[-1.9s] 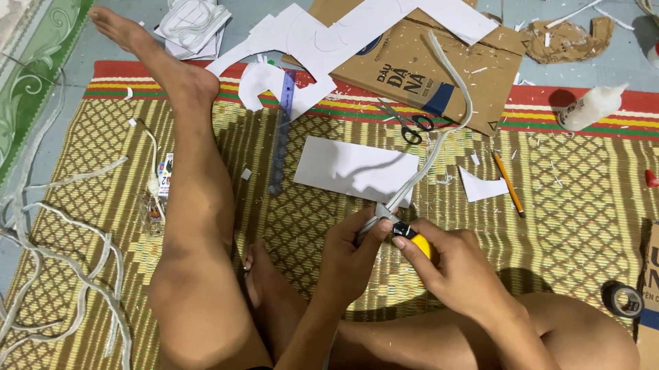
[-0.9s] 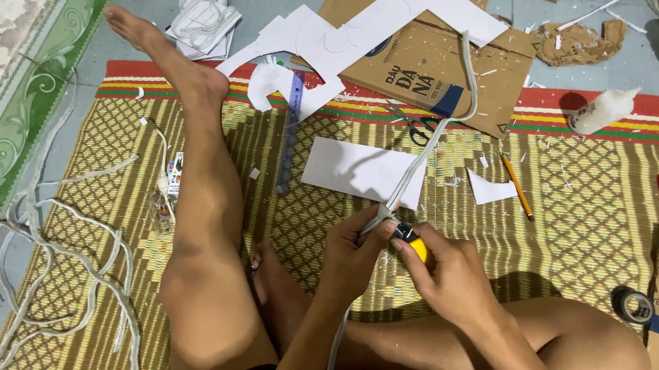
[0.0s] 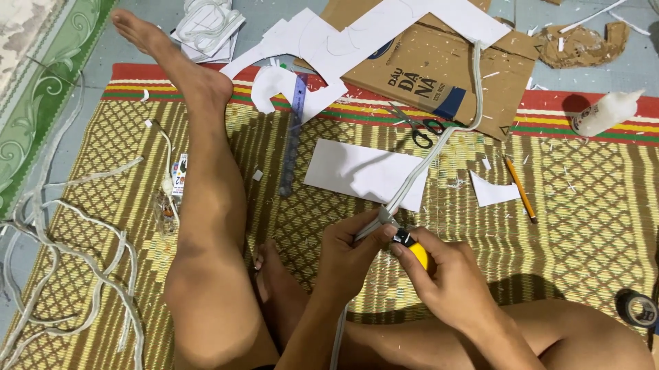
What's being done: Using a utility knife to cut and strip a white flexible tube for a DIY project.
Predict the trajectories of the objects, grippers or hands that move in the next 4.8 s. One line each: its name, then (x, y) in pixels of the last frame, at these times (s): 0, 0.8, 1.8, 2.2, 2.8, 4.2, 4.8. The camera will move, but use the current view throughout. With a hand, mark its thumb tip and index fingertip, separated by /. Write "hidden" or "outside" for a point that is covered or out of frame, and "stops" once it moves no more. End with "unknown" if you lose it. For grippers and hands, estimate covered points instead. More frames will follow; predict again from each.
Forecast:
yellow and black utility knife: (413, 248) (435, 253) (473, 215) (441, 230) (447, 239) (422, 234) (417, 235)
white flexible tube: (397, 198) (388, 203) (438, 197) (411, 207) (407, 217) (418, 203) (414, 201)
left hand: (391, 232)/(393, 216) (378, 221)/(386, 216) (413, 230)/(429, 225) (392, 215)/(411, 217) (385, 229)/(400, 237) (400, 226)/(407, 222) (396, 228)/(397, 220)
right hand: (400, 251)/(398, 250) (431, 218)/(419, 245) (444, 203)/(442, 189) (441, 223)/(428, 228) (443, 218)/(422, 226) (415, 240)/(420, 232) (408, 237)/(417, 224)

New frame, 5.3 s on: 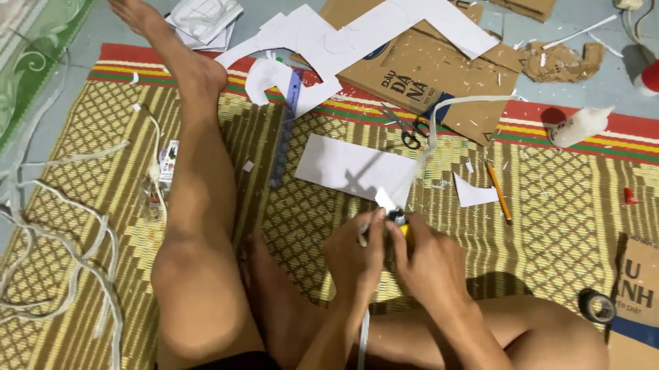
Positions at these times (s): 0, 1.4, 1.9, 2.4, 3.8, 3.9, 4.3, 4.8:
yellow and black utility knife: (402, 226) (444, 225) (413, 233) (409, 235) (437, 216) (436, 211) (439, 217) (416, 223)
white flexible tube: (397, 195) (397, 203) (396, 196) (395, 196) (399, 206) (401, 207) (402, 210) (404, 197)
left hand: (383, 217)/(382, 216) (391, 226)/(405, 207) (389, 223)/(397, 227) (386, 223)/(394, 200) (380, 217)/(398, 210) (382, 222)/(401, 219) (385, 220)/(400, 217) (386, 219)/(392, 211)
right hand: (397, 226)/(406, 216) (443, 199)/(432, 221) (402, 234)/(398, 238) (397, 237)/(403, 244) (421, 191)/(417, 217) (418, 194)/(406, 198) (417, 201)/(417, 215) (408, 228)/(404, 226)

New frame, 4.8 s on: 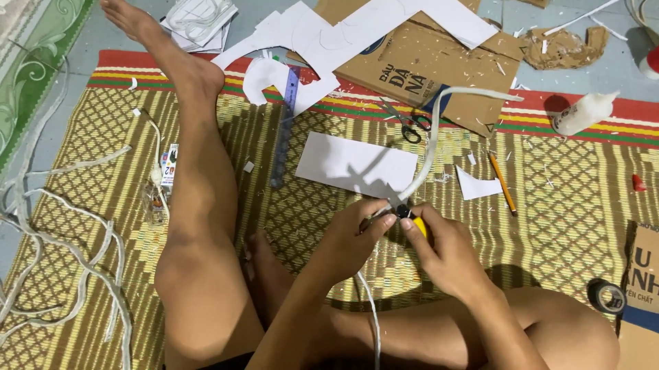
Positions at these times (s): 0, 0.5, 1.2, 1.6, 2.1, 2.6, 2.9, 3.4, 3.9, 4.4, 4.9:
yellow and black utility knife: (416, 223) (409, 228) (408, 230) (406, 229) (408, 232) stops
left hand: (384, 220)/(391, 211) (383, 214)/(387, 227) (384, 223)/(383, 212) (383, 221)/(382, 219) (383, 219)/(382, 221) (384, 225)/(385, 216) (385, 224)/(378, 214) (384, 226)/(378, 210) (384, 224)/(374, 213) (386, 224)/(372, 214) (384, 226)/(379, 216)
right hand: (407, 228)/(404, 226) (401, 234)/(401, 229) (397, 232)/(403, 226) (396, 232)/(401, 224) stops

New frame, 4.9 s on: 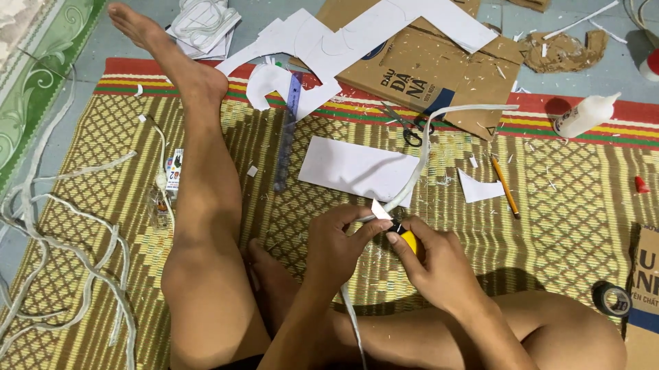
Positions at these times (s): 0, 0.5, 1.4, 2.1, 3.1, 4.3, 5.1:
yellow and black utility knife: (406, 237) (420, 241) (442, 213) (417, 234) (410, 235) (434, 221) (422, 231)
white flexible tube: (394, 202) (396, 209) (407, 207) (402, 198) (398, 198) (401, 210) (382, 205)
left hand: (385, 228)/(380, 218) (386, 219)/(389, 210) (389, 228)/(393, 224) (386, 231)/(390, 211) (388, 223)/(392, 213) (380, 229)/(396, 226) (375, 219)/(390, 209)
right hand: (396, 240)/(397, 236) (418, 217)/(405, 232) (425, 199)/(410, 193) (409, 234)/(403, 235) (400, 235)/(401, 235) (416, 205)/(417, 220) (420, 217)/(405, 213)

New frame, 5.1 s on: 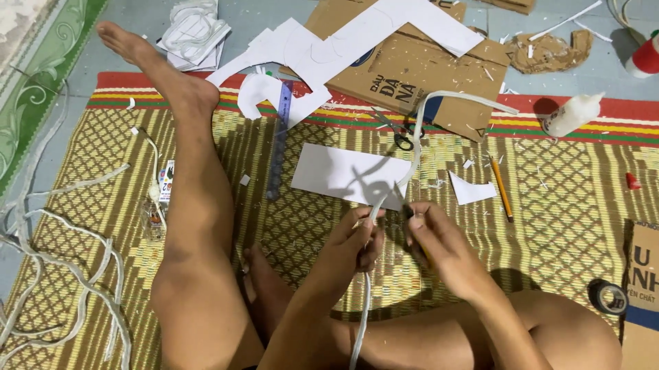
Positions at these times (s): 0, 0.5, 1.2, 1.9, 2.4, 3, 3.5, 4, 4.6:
yellow and black utility knife: (417, 234) (414, 222) (408, 236) (406, 237) (405, 239) (406, 239) (403, 239) (404, 240) (414, 237)
white flexible tube: (376, 210) (380, 202) (389, 203) (388, 203) (387, 205) (389, 205) (387, 205) stops
left hand: (369, 224)/(385, 213) (371, 214)/(375, 202) (383, 227)/(394, 232) (374, 225)/(381, 222) (371, 229)/(383, 220) (373, 227)/(375, 219) (373, 228)/(376, 222) (374, 229)/(372, 222) (373, 225)/(374, 210)
right hand: (414, 221)/(400, 216) (406, 227)/(402, 218) (400, 242)/(395, 232) (397, 237)/(400, 225) (395, 239)/(396, 230) (395, 238)/(395, 228) (393, 239)/(393, 229) (392, 240)/(392, 231) (393, 231)/(395, 241)

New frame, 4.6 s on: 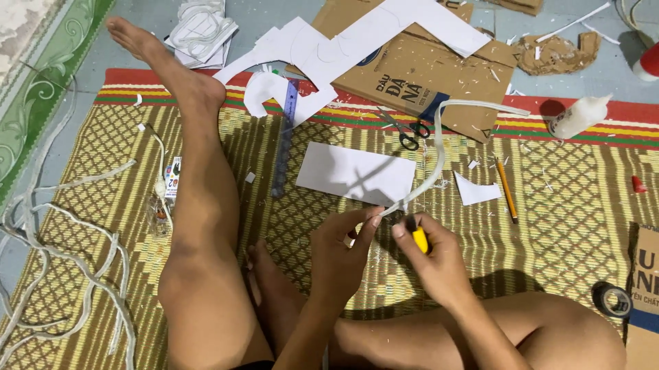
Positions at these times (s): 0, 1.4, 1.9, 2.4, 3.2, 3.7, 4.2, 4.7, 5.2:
yellow and black utility knife: (418, 237) (446, 223) (431, 228) (464, 229) (444, 249) (420, 235) (412, 243) (414, 248) (415, 248)
white flexible tube: (390, 210) (387, 207) (385, 209) (420, 228) (395, 269) (355, 304) (353, 308) (354, 316) (352, 302)
left hand: (377, 225)/(379, 209) (381, 216)/(389, 211) (385, 226)/(385, 203) (384, 207)/(401, 218) (372, 222)/(385, 205) (379, 233)/(389, 212) (381, 233)/(380, 248) (378, 239)/(378, 251) (380, 237)/(373, 251)
right hand: (397, 231)/(398, 241) (435, 199)/(426, 194) (422, 227)/(408, 217) (439, 238)/(436, 233) (440, 228)/(423, 229) (410, 243)/(405, 224) (403, 249)/(403, 235) (403, 253)/(400, 241) (403, 252)/(407, 237)

